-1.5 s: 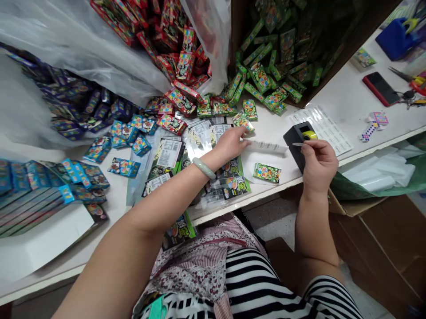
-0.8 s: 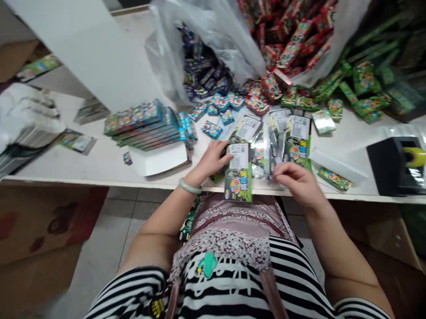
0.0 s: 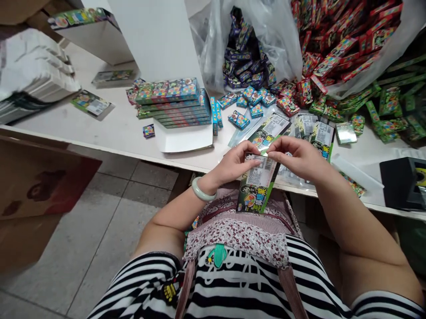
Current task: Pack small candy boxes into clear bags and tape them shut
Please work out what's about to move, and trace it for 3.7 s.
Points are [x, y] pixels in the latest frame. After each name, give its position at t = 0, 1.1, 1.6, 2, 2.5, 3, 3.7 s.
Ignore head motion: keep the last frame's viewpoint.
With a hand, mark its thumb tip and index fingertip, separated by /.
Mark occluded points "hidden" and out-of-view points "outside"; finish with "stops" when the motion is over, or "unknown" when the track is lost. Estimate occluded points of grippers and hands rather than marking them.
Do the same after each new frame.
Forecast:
clear bag with green-black printed card: [257, 184] [256, 182] [258, 180] [259, 137] [259, 142] [244, 140] [253, 147]
small green candy box: [345, 133] [345, 133] [345, 133] [343, 133] [327, 135] [309, 144] [291, 155]
left hand: [262, 161]/[258, 155] [263, 153]/[257, 151] [258, 158]/[263, 150] [235, 129]/[230, 124] [239, 143]/[231, 123] [251, 159]/[260, 129] [253, 165]/[265, 128]
right hand: [264, 154]/[268, 154] [258, 151]/[267, 150] [266, 153]/[267, 153] [346, 134]/[356, 132] [339, 134]/[331, 131] [302, 148]/[317, 134] [292, 169]/[286, 146]

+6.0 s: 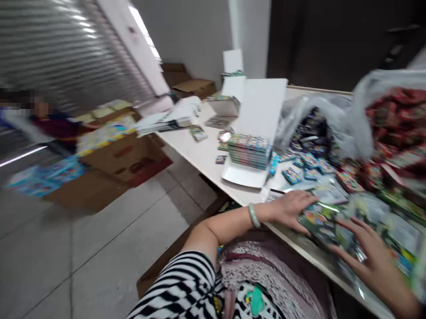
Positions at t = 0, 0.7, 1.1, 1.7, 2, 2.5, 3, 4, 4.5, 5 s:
clear bag with green-black printed card: [314, 219] [302, 201] [299, 197] [302, 203] [303, 204] [308, 214] [307, 208] [292, 196] [297, 203] [310, 216]
small red candy box: hidden [372, 173] [380, 176] [365, 224] [363, 223] [347, 234] hidden hidden hidden hidden
small purple candy box: hidden hidden hidden hidden hidden hidden hidden [334, 182] [357, 217] [340, 229]
left hand: [312, 239]/[321, 201] [295, 214]/[309, 188] [295, 211]/[307, 186] [297, 219]/[308, 190] [297, 220]/[309, 189] [298, 230]/[319, 203] [303, 228]/[314, 194] [289, 215]/[296, 181] [293, 221]/[304, 190] [296, 233]/[313, 201]
right hand: [326, 240]/[327, 221] [369, 179]/[372, 178] [373, 178]/[372, 181] [376, 224]/[385, 210] [353, 233]/[358, 208] [336, 246]/[329, 213] [356, 216]/[347, 204] [342, 175]/[343, 174] [346, 226]/[356, 203] [338, 243]/[327, 211]

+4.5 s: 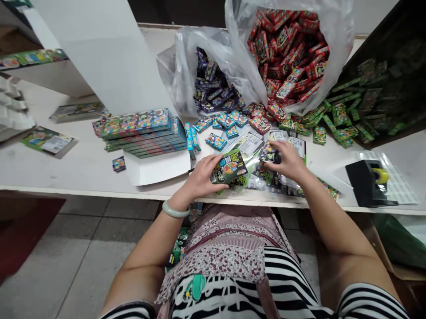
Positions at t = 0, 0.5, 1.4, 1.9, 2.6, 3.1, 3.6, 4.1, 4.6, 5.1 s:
clear bag with green-black printed card: [225, 169] [239, 175] [222, 180] [212, 180] [222, 174] [232, 178] [235, 184] [240, 177] [246, 204] [242, 205]
small purple candy box: [270, 155] [261, 172] hidden hidden hidden hidden hidden hidden hidden hidden
small blue candy box: [216, 141] [216, 141] [216, 141] [213, 139] [265, 159] [260, 175] [262, 183] hidden hidden hidden
left hand: [229, 187]/[225, 154] [234, 195]/[236, 161] [225, 206]/[221, 162] [216, 207]/[206, 163] [225, 193]/[221, 159] [231, 199]/[233, 164] [234, 205]/[236, 169] [244, 199]/[236, 162] [240, 197]/[236, 173] [240, 180]/[238, 176]
right hand: [266, 166]/[267, 144] [263, 184]/[249, 163] [231, 139]/[230, 137] [211, 140]/[218, 138] [264, 165]/[265, 148] [267, 186]/[254, 172] [263, 195]/[257, 178] [256, 182]/[256, 168] [259, 183]/[258, 177] [254, 183]/[258, 180]

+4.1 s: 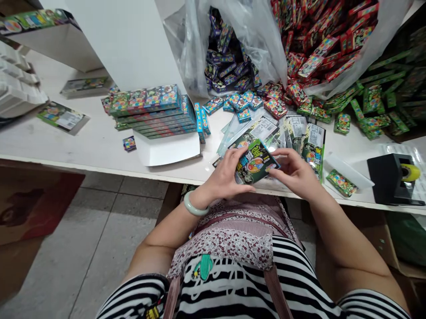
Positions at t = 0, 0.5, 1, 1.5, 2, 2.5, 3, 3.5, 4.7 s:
clear bag with green-black printed card: [252, 163] [257, 192] [252, 194] [250, 194] [251, 195] [266, 193] [259, 187] [258, 185] [269, 193]
white strip of sealing stickers: [349, 170] [349, 170] [349, 170] [349, 170] [349, 170] [349, 170] [349, 170] [354, 156] hidden
left hand: [254, 186]/[249, 147] [250, 184]/[247, 159] [252, 167]/[250, 162] [252, 165]/[246, 167] [252, 171]/[250, 171] [252, 166]/[251, 163] [249, 162]/[247, 157] [246, 162]/[246, 156] [261, 167]/[259, 166]
right hand: [269, 169]/[270, 154] [272, 170]/[271, 164] [267, 170]/[271, 168] [260, 168]/[266, 168] [266, 171]/[268, 174] [274, 167]/[268, 167] [354, 180]/[354, 169] [363, 166]/[361, 157] [319, 161]/[320, 161]

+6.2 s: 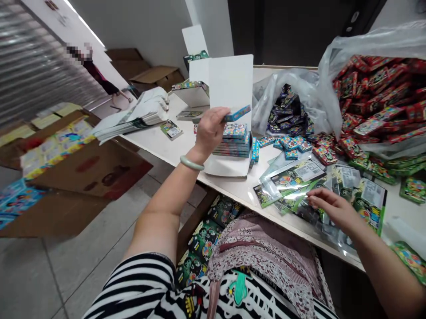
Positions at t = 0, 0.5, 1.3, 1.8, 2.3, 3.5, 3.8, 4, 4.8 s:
clear bag with green-black printed card: [230, 116] [222, 126] stops
clear bag with green-black printed card: [296, 176] [296, 176] [310, 173] [314, 185] [304, 196] [304, 229] [305, 227] [302, 228] [301, 229]
left hand: [224, 122]/[228, 114] [252, 148]/[251, 131] [291, 167]/[298, 162] [293, 179]/[301, 173] [295, 187]/[294, 183] [304, 200]/[307, 194] [313, 198]/[306, 196] [310, 197]/[302, 199] [302, 202]/[301, 201]
right hand: [307, 197]/[306, 197] [304, 189]/[301, 188] [323, 170]/[331, 176] [331, 180]/[319, 179] [317, 196]/[314, 196] [328, 211]/[330, 207] [322, 205]/[327, 206] [319, 204]/[324, 208] [320, 214]/[316, 208]

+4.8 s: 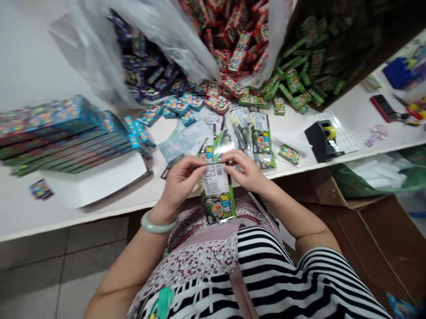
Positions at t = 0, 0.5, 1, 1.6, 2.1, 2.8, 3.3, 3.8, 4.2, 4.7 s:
clear bag with green-black printed card: [218, 192] [220, 188] [220, 186] [220, 188] [217, 190] [218, 188] [198, 160] [205, 151] [203, 153] [204, 155]
small green candy box: [279, 105] [279, 105] [279, 105] [279, 105] [279, 105] [279, 105] [279, 105] [281, 103] [244, 135] [249, 142]
white strip of sealing stickers: [292, 142] [288, 138] [289, 129] [294, 136] stops
left hand: [207, 168]/[207, 166] [208, 164]/[206, 161] [206, 162]/[204, 159] [211, 163]/[207, 161] [208, 161]/[209, 164] [215, 164]/[208, 158] [162, 144]/[161, 141] [190, 159]/[175, 142] [204, 166]/[206, 137] [206, 174]/[199, 139]
right hand: [227, 168]/[222, 164] [299, 145]/[297, 137] [300, 131]/[297, 130] [312, 111]/[311, 112] [211, 160]/[218, 160] [208, 163]/[213, 160] [281, 104]/[284, 105] [282, 106]/[284, 107] [249, 136]/[252, 129] [248, 155]/[238, 128]

